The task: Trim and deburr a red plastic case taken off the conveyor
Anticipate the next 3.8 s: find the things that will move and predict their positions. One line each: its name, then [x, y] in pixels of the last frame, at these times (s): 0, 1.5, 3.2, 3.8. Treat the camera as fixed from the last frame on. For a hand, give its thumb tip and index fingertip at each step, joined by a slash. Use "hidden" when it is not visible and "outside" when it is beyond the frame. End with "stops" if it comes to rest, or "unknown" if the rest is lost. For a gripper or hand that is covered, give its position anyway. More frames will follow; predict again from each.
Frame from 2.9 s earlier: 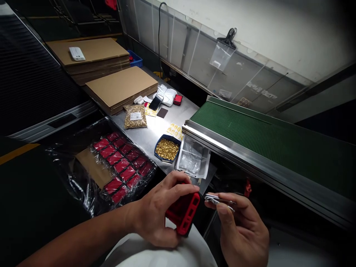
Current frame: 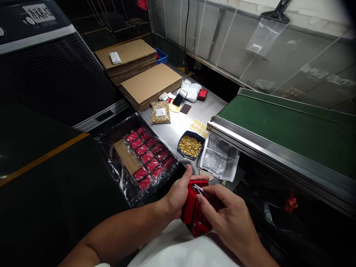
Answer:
red and black plastic case: [196, 207] [204, 205] [228, 189] [243, 202]
small metal clippers: [201, 191] [215, 199] [246, 175] [278, 187]
left hand: [188, 165]/[207, 179] [189, 163]/[214, 180] [215, 178]/[217, 177] [222, 190]/[221, 194]
right hand: [201, 199]/[200, 195] [220, 209]/[218, 196] [254, 178]/[239, 179] [291, 196]/[267, 188]

